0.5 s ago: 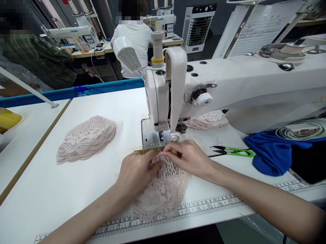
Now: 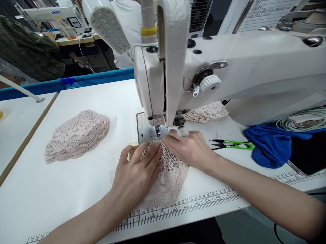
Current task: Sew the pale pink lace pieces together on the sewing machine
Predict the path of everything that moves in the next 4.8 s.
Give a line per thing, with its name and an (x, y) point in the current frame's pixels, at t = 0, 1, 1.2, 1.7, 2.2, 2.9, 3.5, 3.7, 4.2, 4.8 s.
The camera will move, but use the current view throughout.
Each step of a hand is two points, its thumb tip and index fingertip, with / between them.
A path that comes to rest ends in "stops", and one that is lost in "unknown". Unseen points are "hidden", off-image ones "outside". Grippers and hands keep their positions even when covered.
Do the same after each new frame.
pale pink lace piece: (164, 175) (165, 162) (165, 163) (163, 158) (160, 145) (161, 139) (161, 145) (161, 143) (157, 139) (157, 134)
left hand: (159, 160)/(165, 149) (162, 153)/(164, 138) (162, 153)/(164, 138) (160, 156)/(161, 141) (149, 159)/(149, 165) (161, 146)/(151, 159) (158, 159)/(166, 153) (157, 158)/(165, 151) (155, 150)/(165, 142) (155, 144)/(161, 141)
right hand: (168, 139)/(168, 142) (171, 140)/(168, 138) (172, 140)/(167, 137) (172, 139)/(169, 136) (175, 149)/(176, 152) (174, 140)/(168, 143) (173, 152)/(171, 157) (173, 151)/(172, 157) (174, 142)/(170, 149) (167, 139)/(164, 141)

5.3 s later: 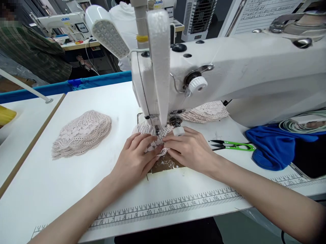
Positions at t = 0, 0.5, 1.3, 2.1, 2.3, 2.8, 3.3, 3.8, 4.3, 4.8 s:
pale pink lace piece: (155, 137) (154, 135) (149, 131) (144, 128) (143, 128) (144, 127) (145, 126) (154, 159) (165, 160) (165, 160)
left hand: (156, 153)/(163, 147) (155, 153)/(162, 147) (157, 152)/(163, 143) (154, 146)/(160, 138) (154, 144)/(159, 137) (154, 145)/(160, 138) (149, 143)/(151, 135) (147, 144)/(155, 139) (156, 150)/(162, 140) (159, 151)/(162, 141)
right hand: (168, 143)/(164, 148) (170, 142)/(165, 146) (165, 143)/(162, 141) (164, 140)/(163, 138) (164, 139)/(164, 138) (165, 138)/(164, 136) (167, 137)/(162, 134) (167, 146)/(159, 144) (166, 139)/(165, 136) (166, 139)/(166, 137)

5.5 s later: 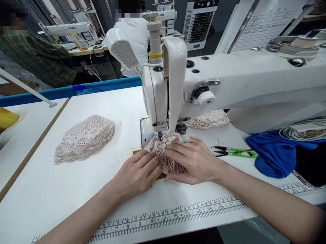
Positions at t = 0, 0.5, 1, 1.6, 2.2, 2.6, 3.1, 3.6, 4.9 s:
pale pink lace piece: (164, 150) (165, 151) (163, 150) (163, 146) (161, 144) (159, 140) (158, 136) (158, 134) (135, 146)
left hand: (159, 169)/(162, 164) (157, 162)/(165, 154) (158, 159)/(164, 152) (155, 155)/(162, 148) (155, 158)/(165, 150) (162, 162)/(166, 151) (162, 159)/(165, 148) (161, 158)/(162, 147) (164, 175)/(171, 170)
right hand: (164, 177)/(167, 155) (174, 154)/(168, 157) (175, 151)/(167, 154) (174, 148)/(165, 149) (172, 150)/(164, 149) (172, 149)/(165, 149) (172, 147)/(165, 146) (175, 149)/(165, 147) (174, 147)/(163, 145)

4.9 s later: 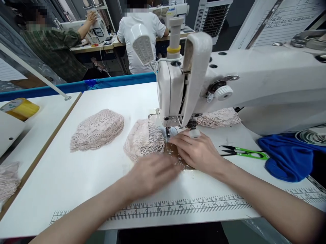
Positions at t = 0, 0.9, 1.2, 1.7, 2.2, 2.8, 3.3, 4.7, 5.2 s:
pale pink lace piece: (145, 140) (162, 169) (160, 166) (163, 162) (162, 163) (163, 165) (165, 176) (163, 167) (164, 166)
left hand: (172, 169)/(179, 164) (170, 160)/(166, 156) (160, 151)/(162, 154) (162, 156)/(163, 157) (161, 159)/(164, 160) (162, 162)/(168, 154) (165, 161)/(170, 164) (168, 150)/(174, 140) (169, 149)/(174, 140)
right hand: (182, 142)/(171, 141) (171, 160)/(172, 154) (173, 151)/(174, 149) (174, 154)/(170, 153) (177, 157)/(173, 158) (178, 159)/(177, 163) (178, 164)/(177, 165) (181, 144)/(175, 142) (181, 144)/(175, 142)

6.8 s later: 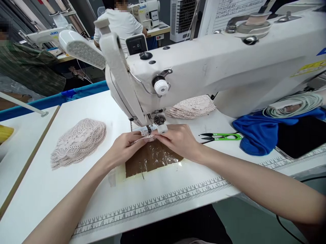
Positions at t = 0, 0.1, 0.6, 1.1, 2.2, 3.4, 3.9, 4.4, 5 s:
pale pink lace piece: (145, 137) (145, 137) (141, 140) (138, 138) (132, 134) (132, 130) (151, 151) (163, 140) (167, 137)
left hand: (149, 138)/(139, 151) (148, 141)/(140, 155) (147, 153)/(154, 146) (146, 149)/(154, 141) (147, 150)/(153, 142) (142, 143)/(144, 134) (138, 145)/(146, 140) (140, 147)/(152, 141) (141, 151)/(152, 141)
right hand: (156, 133)/(154, 136) (157, 136)/(154, 138) (160, 144)/(159, 149) (160, 141)/(157, 146) (155, 142)/(155, 141) (155, 140)/(152, 137) (153, 150)/(151, 152) (154, 141)/(156, 139) (157, 140)/(155, 137)

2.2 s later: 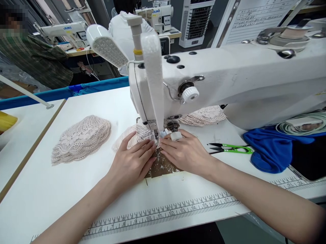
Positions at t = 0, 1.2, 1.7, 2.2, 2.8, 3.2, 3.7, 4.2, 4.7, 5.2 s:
pale pink lace piece: (139, 136) (140, 132) (157, 157) (170, 145) (175, 144) (174, 143) (175, 139) (174, 139) (172, 138) (170, 135)
left hand: (154, 156)/(160, 148) (149, 146)/(151, 137) (144, 149)/(153, 144) (146, 151)/(159, 146) (147, 155)/(159, 146) (149, 155)/(160, 147) (154, 149)/(160, 146) (154, 156)/(160, 148) (154, 155)/(160, 147) (154, 153)/(159, 145)
right hand: (163, 147)/(162, 146) (162, 145)/(159, 142) (161, 156)/(158, 157) (162, 147)/(163, 144) (164, 145)/(162, 142) (162, 152)/(162, 144) (167, 146)/(163, 149) (167, 149)/(162, 151) (167, 148)/(162, 150) (166, 145)/(161, 147)

